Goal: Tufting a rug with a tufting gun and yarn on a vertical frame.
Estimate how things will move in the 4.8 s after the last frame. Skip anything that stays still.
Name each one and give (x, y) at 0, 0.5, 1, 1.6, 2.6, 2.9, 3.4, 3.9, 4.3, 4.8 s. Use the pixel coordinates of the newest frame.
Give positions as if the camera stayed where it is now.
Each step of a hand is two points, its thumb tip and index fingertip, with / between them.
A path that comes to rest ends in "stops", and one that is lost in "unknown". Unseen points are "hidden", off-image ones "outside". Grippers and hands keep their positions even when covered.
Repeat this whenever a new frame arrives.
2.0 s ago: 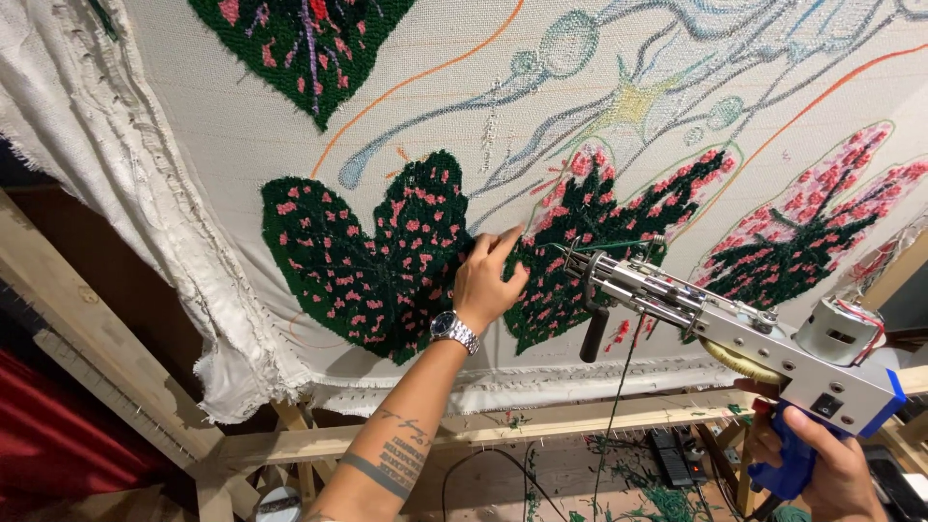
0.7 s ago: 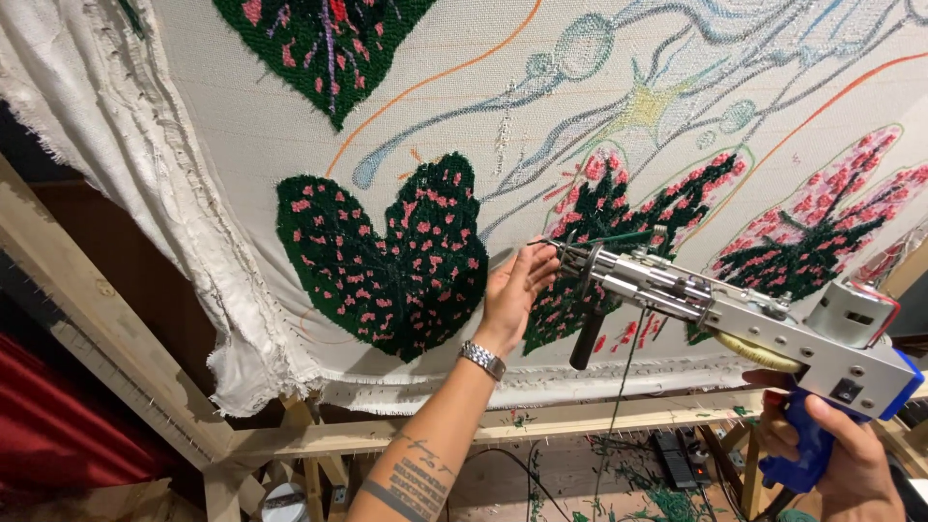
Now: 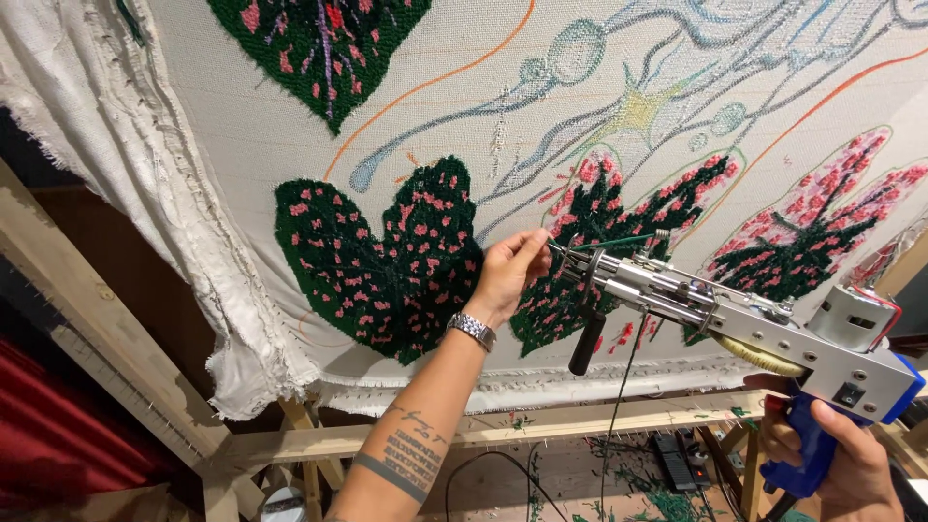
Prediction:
silver and blue tufting gun: (766, 334) (754, 333) (736, 325) (741, 327) (707, 319) (697, 313) (680, 307) (688, 306) (721, 322) (738, 326)
left hand: (538, 236)/(549, 241) (626, 340)/(631, 315) (610, 336)/(623, 319) (620, 348)/(627, 349) (610, 344)/(597, 349) (608, 330)/(596, 336) (598, 314)/(594, 321) (603, 317)/(592, 299) (617, 322)/(614, 307) (610, 344)/(625, 345)
right hand: (819, 406)/(780, 379) (807, 405)/(759, 396) (777, 397)/(750, 394) (790, 397)/(761, 385) (745, 380)/(719, 368) (733, 375)/(708, 366) (704, 369)/(687, 368) (713, 371)/(694, 371) (759, 390)/(744, 380) (781, 396)/(764, 380)

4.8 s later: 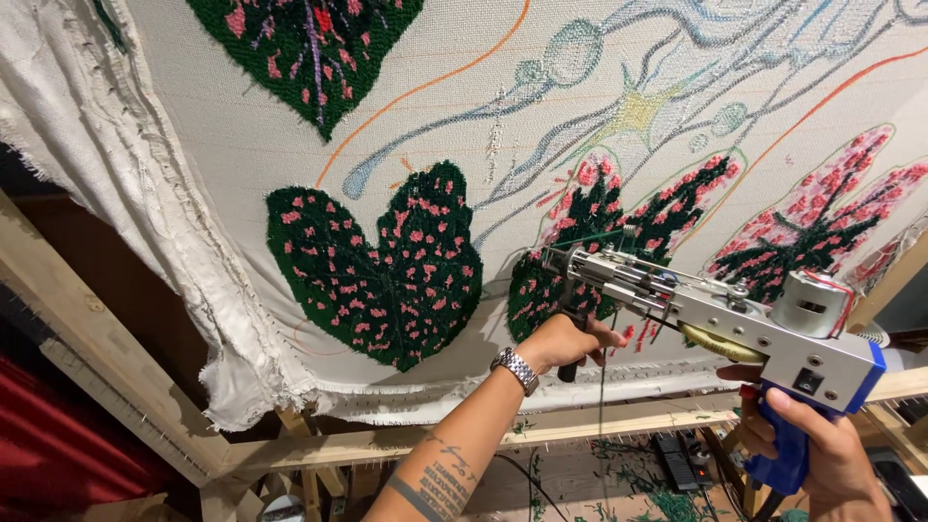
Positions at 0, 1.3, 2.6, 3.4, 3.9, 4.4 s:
silver and blue tufting gun: (731, 323) (697, 314) (710, 320) (709, 326) (707, 322) (689, 314)
left hand: (604, 343)/(618, 344) (606, 330)/(607, 330) (607, 323)/(610, 311) (603, 346)/(605, 353) (611, 343)/(601, 353) (605, 330)/(595, 330)
right hand: (774, 394)/(757, 378) (733, 379)/(710, 373) (751, 391)/(733, 374) (752, 395)/(735, 380) (750, 389)/(735, 376) (727, 381)/(710, 376)

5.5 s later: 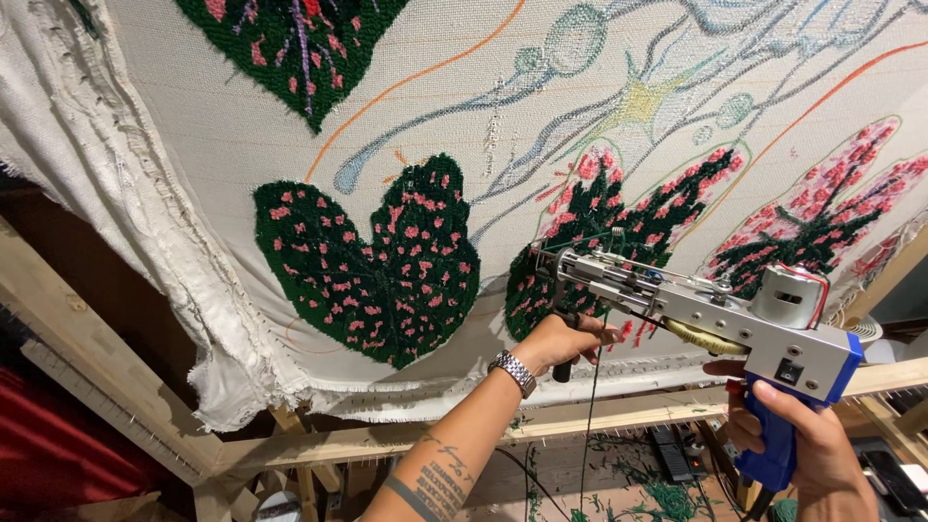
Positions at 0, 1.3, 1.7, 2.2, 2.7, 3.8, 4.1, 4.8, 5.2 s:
silver and blue tufting gun: (716, 319) (680, 305) (682, 304) (720, 316) (741, 321) (707, 316) (693, 308) (697, 303) (736, 320)
left hand: (608, 337)/(612, 334) (599, 315)/(593, 316) (595, 313)/(599, 309) (600, 326)/(607, 300) (615, 338)/(625, 338) (608, 339)/(603, 340) (595, 326)/(601, 319) (609, 316)/(604, 296) (635, 322)/(624, 301)
right hand: (762, 387)/(739, 370) (714, 369)/(687, 360) (719, 370)/(693, 368) (766, 387)/(745, 370) (789, 395)/(764, 372) (754, 383)/(733, 368) (732, 375)/(711, 369) (741, 373)/(709, 365) (786, 395)/(767, 375)

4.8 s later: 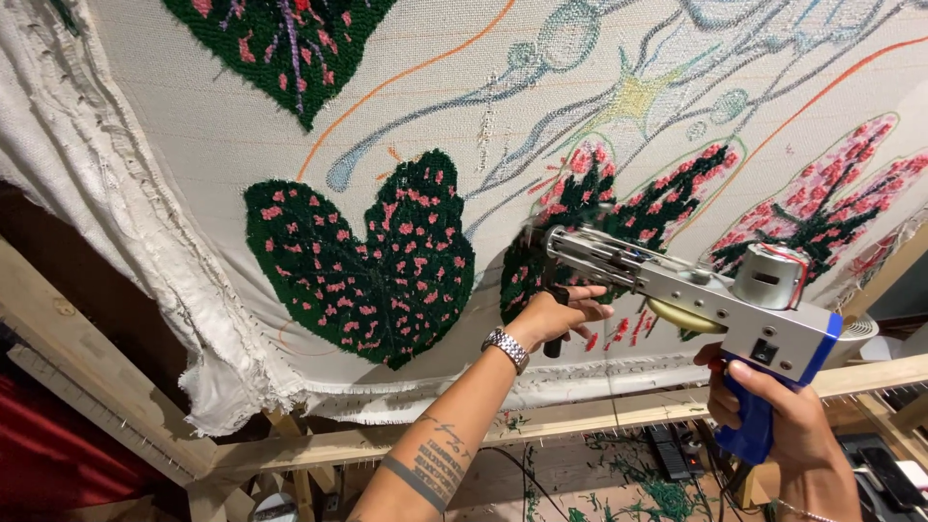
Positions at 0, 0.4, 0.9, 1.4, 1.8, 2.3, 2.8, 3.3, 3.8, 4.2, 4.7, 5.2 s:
silver and blue tufting gun: (696, 299) (736, 315) (756, 318) (743, 317) (739, 330) (748, 346) (728, 317) (716, 313) (710, 311) (704, 309) (671, 303) (677, 305)
left hand: (608, 313)/(603, 292) (635, 318)/(624, 297) (612, 327)/(637, 323) (618, 325)/(633, 322) (621, 324)/(626, 328) (637, 337)/(627, 352) (624, 328)/(619, 333) (617, 319)/(610, 327) (610, 319)/(606, 326) (613, 314)/(601, 326) (585, 304)/(569, 310) (592, 305)/(578, 305)
right hand: (740, 368)/(709, 361) (786, 390)/(766, 370) (815, 393)/(772, 369) (771, 394)/(750, 382) (767, 408)/(743, 386) (782, 424)/(747, 399) (770, 396)/(729, 372) (761, 390)/(721, 364) (756, 389)/(718, 363) (746, 387)/(716, 368) (713, 382)/(695, 371) (719, 388)/(695, 368)

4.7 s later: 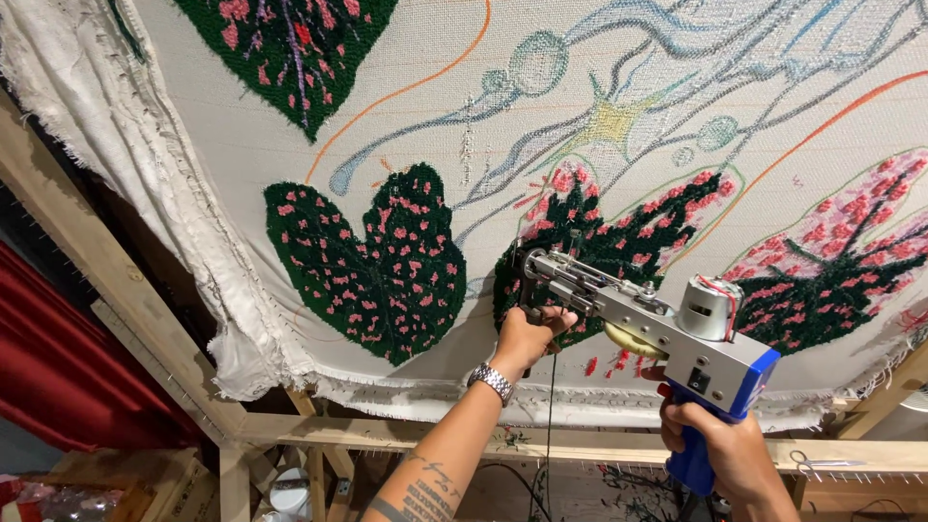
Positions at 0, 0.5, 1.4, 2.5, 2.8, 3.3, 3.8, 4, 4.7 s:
silver and blue tufting gun: (650, 323) (652, 326) (690, 324) (757, 335) (756, 334) (748, 343) (734, 348) (722, 346) (710, 341)
left hand: (570, 317)/(556, 321) (571, 317)/(562, 317) (592, 319)/(579, 316) (516, 264)/(505, 266) (508, 273)/(499, 276) (510, 255)/(505, 253) (517, 290)/(515, 290) (584, 333)/(583, 323) (585, 341)/(600, 331)
right hand: (673, 406)/(661, 394) (675, 411)/(657, 389) (722, 418)/(699, 388) (802, 445)/(751, 400) (796, 444)/(746, 400) (793, 451)/(763, 396) (781, 451)/(751, 413) (770, 446)/(724, 409) (756, 435)/(712, 415)

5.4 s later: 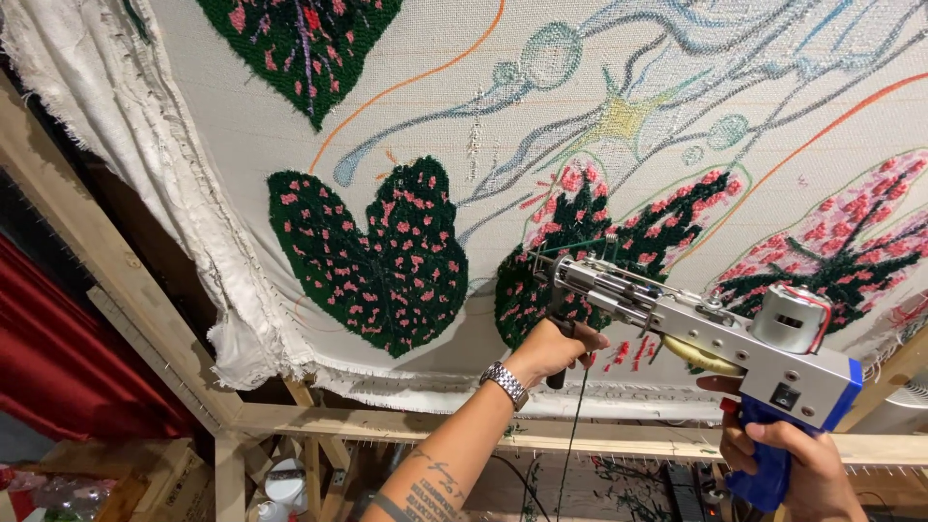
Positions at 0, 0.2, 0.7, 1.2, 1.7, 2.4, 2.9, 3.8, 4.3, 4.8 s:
silver and blue tufting gun: (710, 336) (703, 335) (697, 328) (675, 322) (686, 327) (691, 330) (675, 323) (667, 323) (683, 316) (730, 330)
left hand: (604, 341)/(603, 345) (602, 341)/(596, 346) (596, 339)/(587, 338) (594, 318)/(586, 330) (599, 324)/(590, 331) (606, 327)/(592, 334) (598, 317)/(590, 330) (587, 310)/(577, 304) (593, 302)/(588, 293) (620, 321)/(620, 312)
right hand: (758, 428)/(729, 402) (749, 424)/(722, 402) (740, 420)/(710, 396) (711, 413)/(684, 386) (727, 421)/(692, 390) (734, 427)/(698, 395) (712, 418)/(682, 388) (706, 413)/(679, 387) (722, 409)/(694, 380) (782, 432)/(738, 395)

